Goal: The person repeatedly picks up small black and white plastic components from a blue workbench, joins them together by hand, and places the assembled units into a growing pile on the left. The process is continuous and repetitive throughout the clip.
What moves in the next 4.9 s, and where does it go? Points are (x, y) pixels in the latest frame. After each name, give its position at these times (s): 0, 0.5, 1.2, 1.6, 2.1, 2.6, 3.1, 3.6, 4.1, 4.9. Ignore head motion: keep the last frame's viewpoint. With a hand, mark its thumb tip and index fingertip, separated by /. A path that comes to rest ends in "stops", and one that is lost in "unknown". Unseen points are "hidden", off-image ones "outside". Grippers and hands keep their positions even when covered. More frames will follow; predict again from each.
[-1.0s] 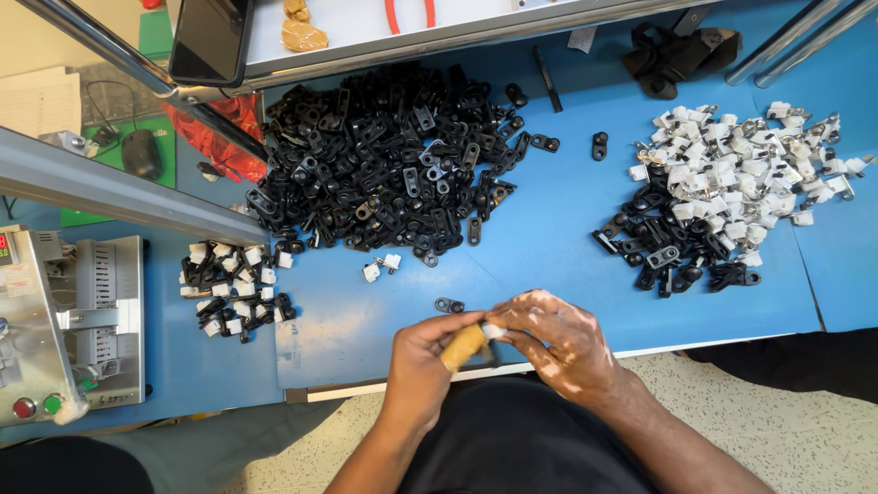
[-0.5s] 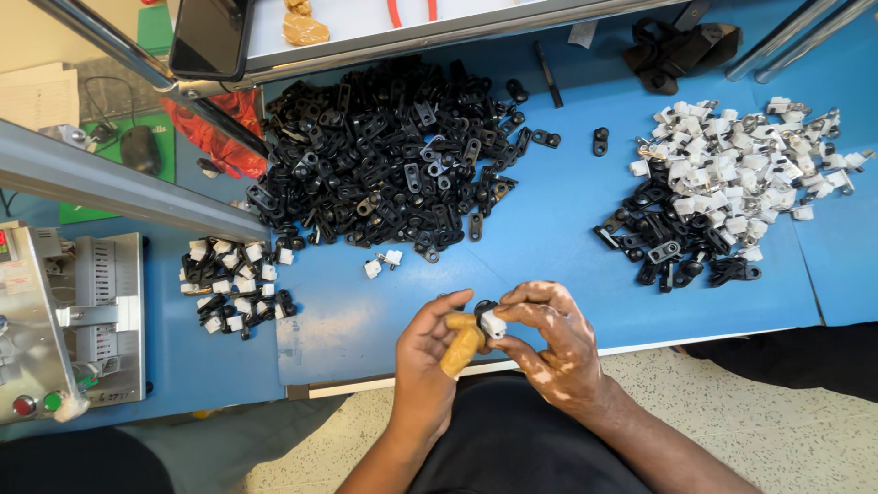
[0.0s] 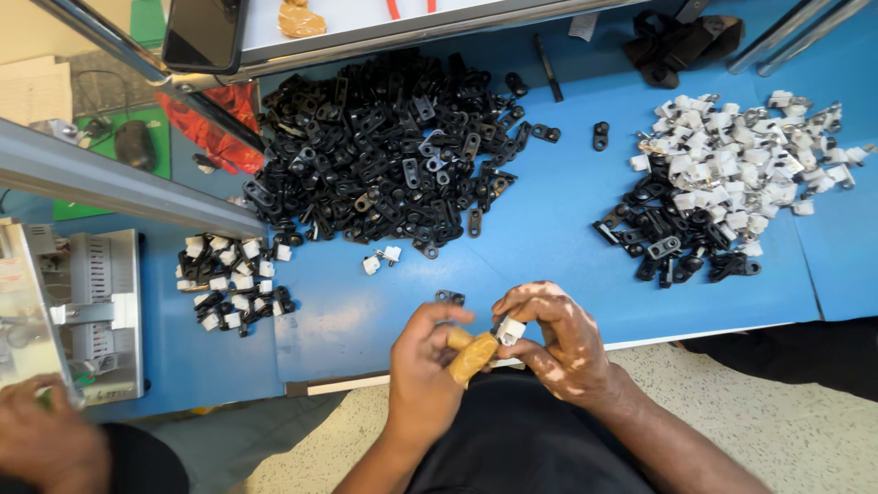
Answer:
white plastic block with spring: (510, 331) (516, 332) (502, 312) (474, 338) (457, 352) (313, 308) (160, 240) stops
black plastic link: (492, 336) (487, 332) (472, 308) (471, 315) (463, 324) (307, 317) (167, 246) stops
white plastic block with spring: (392, 252) (392, 252) (392, 252) (392, 252) (392, 252) (392, 252) (461, 262) (534, 292) (524, 292) (526, 297)
black plastic link: (450, 296) (450, 296) (450, 296) (450, 296) (450, 296) (451, 295) (452, 293) (453, 291) (500, 309) (515, 296)
left hand: (486, 349)/(467, 317) (465, 348)/(453, 328) (457, 344)/(442, 313) (450, 338)/(445, 300) (421, 357)/(413, 326) (269, 335)/(273, 327) (460, 328)/(458, 303) (451, 290)/(448, 267) (490, 292)/(508, 288) (513, 315)/(516, 283)
right hand: (504, 350)/(517, 318) (485, 347)/(504, 328) (478, 335)/(481, 312) (456, 374)/(483, 337) (424, 387)/(451, 348) (395, 314)/(399, 287) (451, 272)/(457, 259) (529, 301)/(527, 286) (528, 303)/(530, 280) (524, 309)/(535, 274)

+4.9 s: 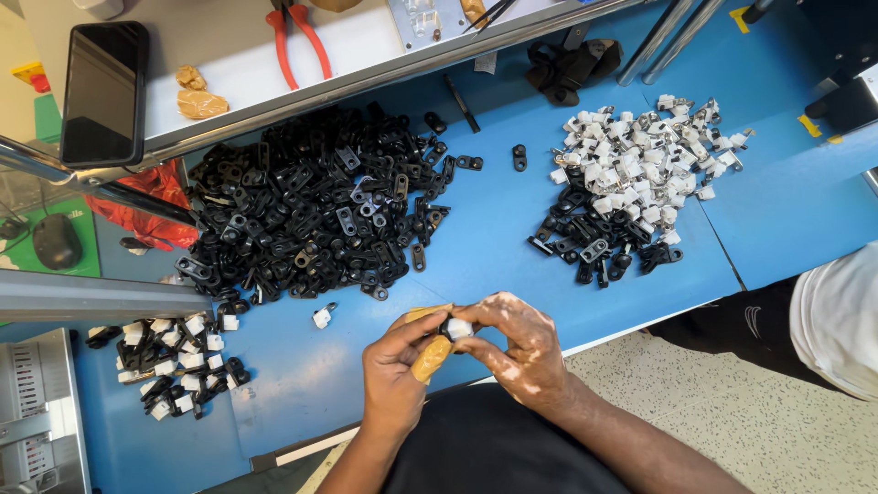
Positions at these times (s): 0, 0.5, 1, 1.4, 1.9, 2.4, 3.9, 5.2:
white plastic block with spring: (460, 328) (459, 333) (485, 335) (476, 330) (417, 346) (387, 361) hidden hidden
black plastic link: (447, 329) (448, 341) (458, 330) (438, 327) (398, 322) (374, 341) hidden hidden
white plastic block with spring: (321, 318) (321, 318) (321, 318) (321, 318) (321, 318) (321, 318) (418, 330) (420, 350)
black plastic link: hidden hidden hidden hidden hidden hidden (396, 342) (418, 341)
left hand: (448, 349)/(445, 318) (439, 333)/(436, 312) (455, 334)/(444, 295) (444, 346)/(421, 309) (393, 338)/(387, 319) (358, 354)/(358, 333) (381, 348)/(385, 337) (407, 365)/(396, 331)
right hand: (456, 342)/(460, 307) (458, 347)/(463, 318) (458, 343)/(466, 323) (448, 339)/(454, 322) (416, 365)/(415, 335) (380, 377)/(393, 346) (418, 339)/(411, 324) (424, 357)/(418, 332)

